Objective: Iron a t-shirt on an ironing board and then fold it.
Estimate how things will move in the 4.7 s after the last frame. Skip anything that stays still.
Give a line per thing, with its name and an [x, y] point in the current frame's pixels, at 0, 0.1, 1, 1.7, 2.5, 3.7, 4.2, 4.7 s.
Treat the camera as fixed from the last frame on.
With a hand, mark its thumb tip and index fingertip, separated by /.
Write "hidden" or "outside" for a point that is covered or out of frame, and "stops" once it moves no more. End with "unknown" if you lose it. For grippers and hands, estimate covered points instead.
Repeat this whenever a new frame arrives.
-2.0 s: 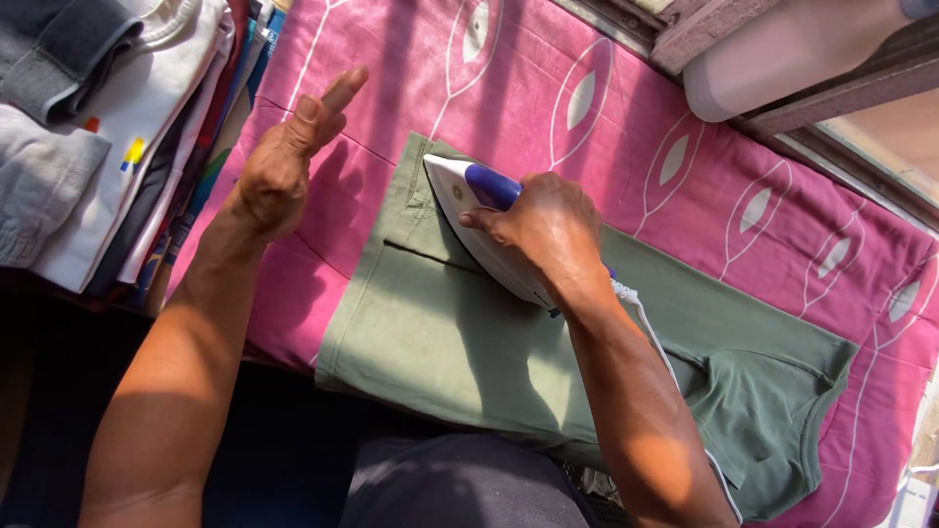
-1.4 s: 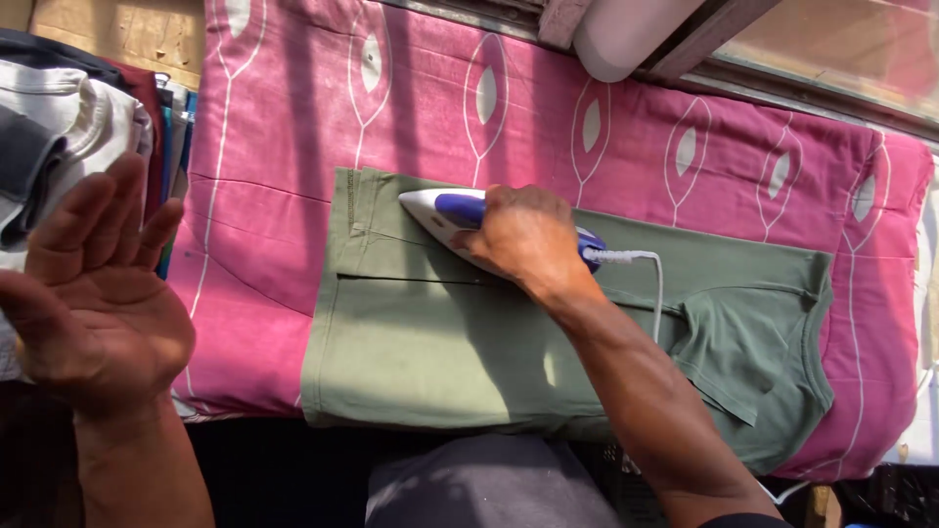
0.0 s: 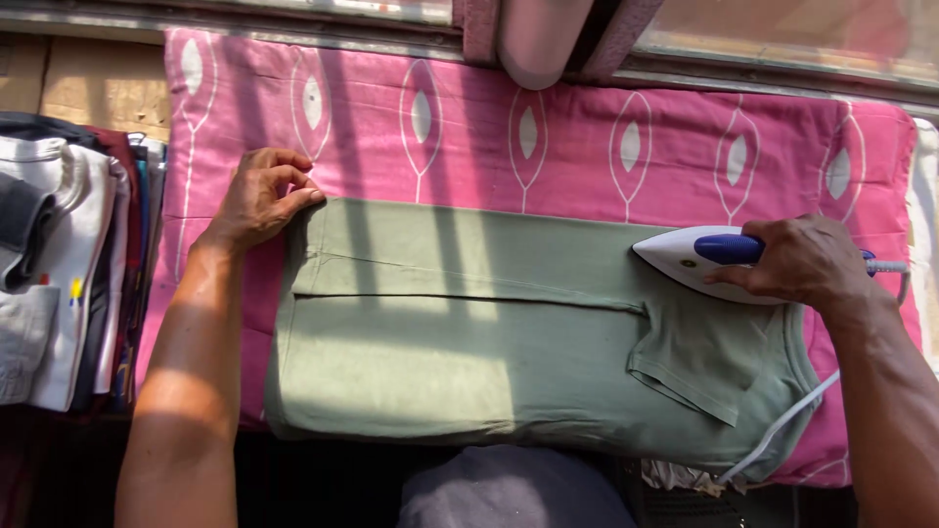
white and blue iron: [726, 264] [663, 255] [570, 252] outside outside stops
green t-shirt: [536, 326] [527, 327] [481, 344] [501, 319] [501, 319] [526, 329] [529, 311] [560, 328]
left hand: [317, 197]/[308, 196] [318, 194]/[310, 196] [321, 184]/[308, 185] [447, 270]/[456, 235] [733, 394]/[741, 378] [722, 296]/[731, 261] [520, 222]/[477, 180] [349, 194]/[326, 191]
right hand: [707, 278]/[748, 254] [644, 272]/[690, 254] [552, 273]/[580, 251] outside outside [806, 294]/[827, 260] [819, 265]/[903, 262] [851, 251]/[874, 269]

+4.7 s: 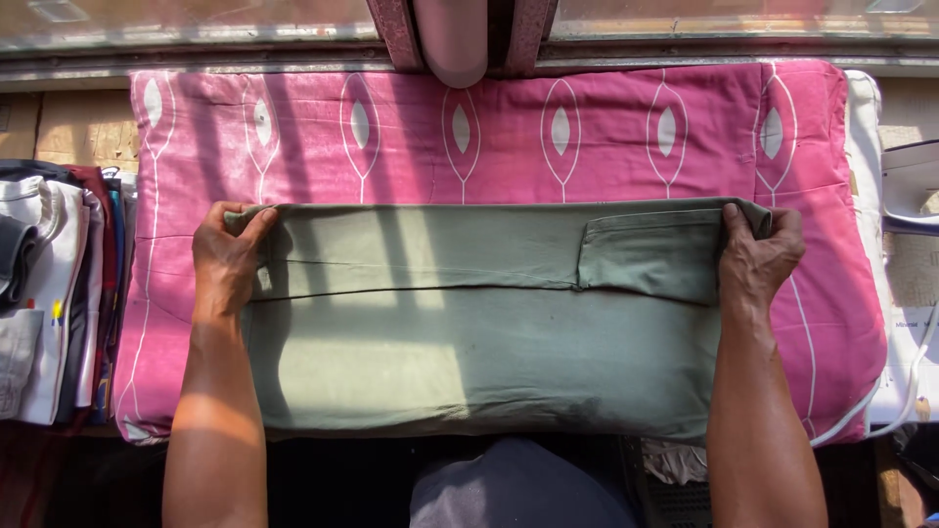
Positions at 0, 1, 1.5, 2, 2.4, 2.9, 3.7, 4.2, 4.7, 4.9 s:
green t-shirt: [496, 315] [464, 280] [463, 299] [467, 295] [453, 297] [470, 285] [470, 285] [470, 285] [500, 274] [490, 275]
left hand: [273, 217]/[256, 216] [265, 157]/[231, 140] [248, 391]/[242, 389] [244, 410]/[240, 399] [236, 434]/[218, 418] [398, 436]/[422, 375] [491, 407]/[497, 340] [460, 333]/[456, 273] [277, 222]/[287, 175] [262, 214]/[271, 171]
right hand: [731, 206]/[754, 220] [713, 137]/[754, 138] [725, 384]/[731, 396] [731, 399]/[741, 407] [737, 435]/[749, 442] [533, 433]/[533, 371] [631, 346]/[696, 314] [701, 294]/[752, 239] [671, 228]/[662, 184] [679, 208]/[664, 176]

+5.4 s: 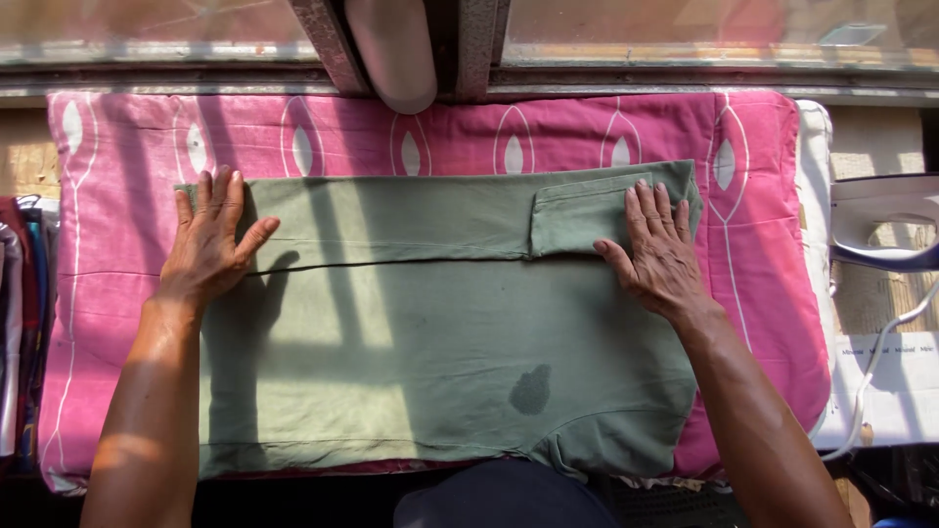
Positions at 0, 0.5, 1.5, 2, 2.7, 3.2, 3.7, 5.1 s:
white and blue iron: [889, 220] [889, 220] [688, 425] [542, 415] [425, 438] [319, 358] [280, 423] [558, 400]
left hand: [265, 236]/[242, 190] [329, 281]/[280, 216] [403, 417]/[372, 331] [363, 433]/[326, 352] [310, 441]/[257, 387] [127, 498]/[132, 441] [16, 487]/[58, 420] [325, 408]/[291, 340]
right hand: [604, 246]/[635, 194] [900, 295]/outside [663, 363]/[702, 392] [535, 382]/[595, 390] [429, 447]/[477, 422] [290, 351]/[349, 333] [254, 428]/[284, 417] [518, 412]/[571, 391]

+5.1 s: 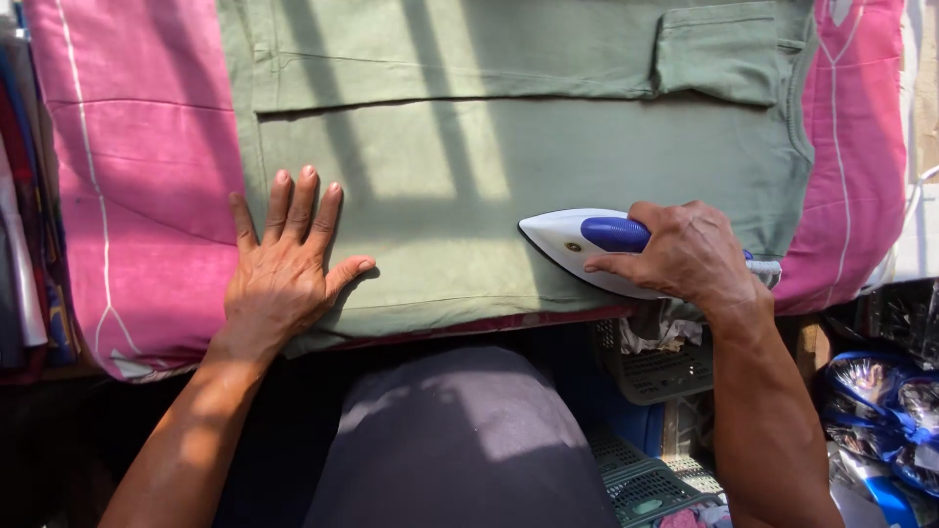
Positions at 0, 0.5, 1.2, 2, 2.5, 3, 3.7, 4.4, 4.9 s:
white and blue iron: [616, 252] [341, 305] [784, 295] outside outside outside stops
green t-shirt: [514, 154] [514, 154] [514, 154] [514, 154] [514, 154] [514, 154] [517, 180] [529, 118] [538, 131]
left hand: [374, 265]/[332, 183] [74, 241]/[136, 189] [416, 289]/[399, 204] [362, 279]/[338, 221] [341, 327]/[299, 284] [318, 304]/[287, 266] [293, 355]/[315, 287] [277, 106]/[272, 128] unknown
right hand: [590, 260]/[640, 239] [331, 331]/[361, 313] [744, 234]/[784, 263] outside outside outside [698, 326]/[701, 324] [814, 91]/[801, 98] [768, 205]/[796, 199]

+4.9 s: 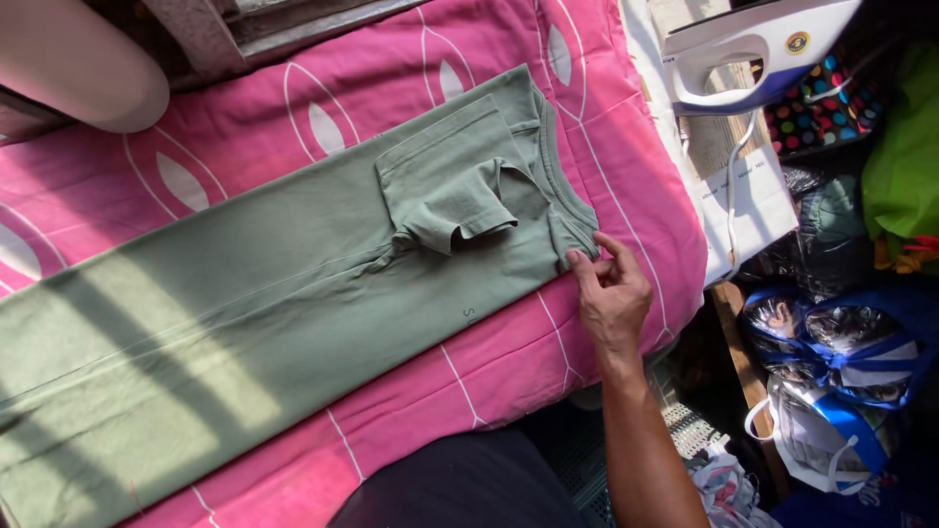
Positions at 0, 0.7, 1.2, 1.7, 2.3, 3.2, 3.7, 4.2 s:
green t-shirt: [301, 293] [275, 302] [278, 308] [267, 303] [307, 287] [292, 291] stops
right hand: [573, 253]/[597, 235] [521, 197]/[549, 172] [535, 153]/[530, 139] [538, 164]/[541, 155] [585, 237]/[595, 248] [514, 280]/[532, 211] [453, 367]/[444, 304] [508, 299]/[526, 239]

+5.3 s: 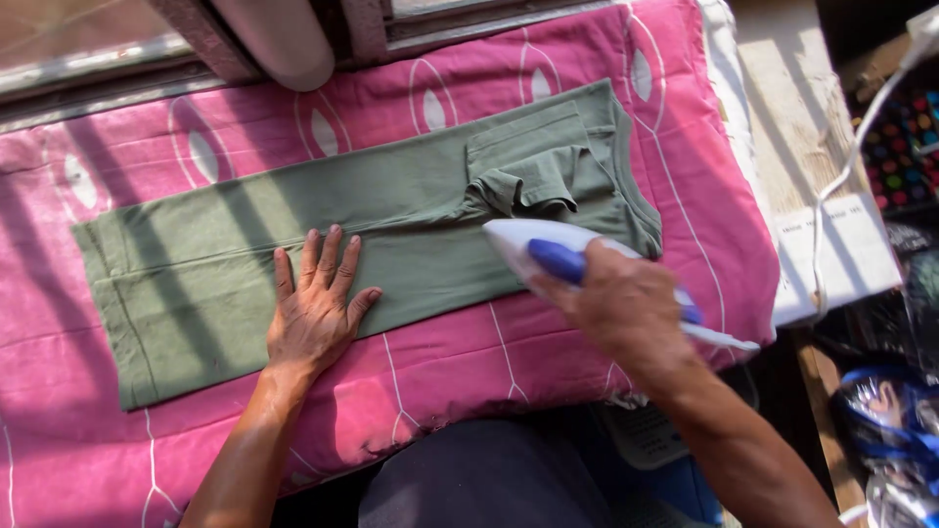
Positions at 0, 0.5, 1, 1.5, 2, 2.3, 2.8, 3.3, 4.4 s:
white and blue iron: [587, 271] [565, 300] [472, 270] [685, 249] [412, 288] [393, 289] [343, 279] [166, 302] [328, 289]
left hand: [380, 294]/[358, 240] [363, 289]/[336, 236] [355, 291]/[318, 230] [346, 292]/[311, 232] [219, 300]/[176, 244] [195, 293]/[162, 241] [182, 295]/[168, 246] outside [223, 311]/[185, 257]
right hand: [532, 278]/[588, 283] [554, 280]/[614, 287] [477, 250]/[533, 254] [667, 213]/[731, 223] [417, 277]/[472, 270] [418, 270]/[467, 264] [385, 273]/[440, 252] [186, 313]/[237, 275] [336, 276]/[396, 270]

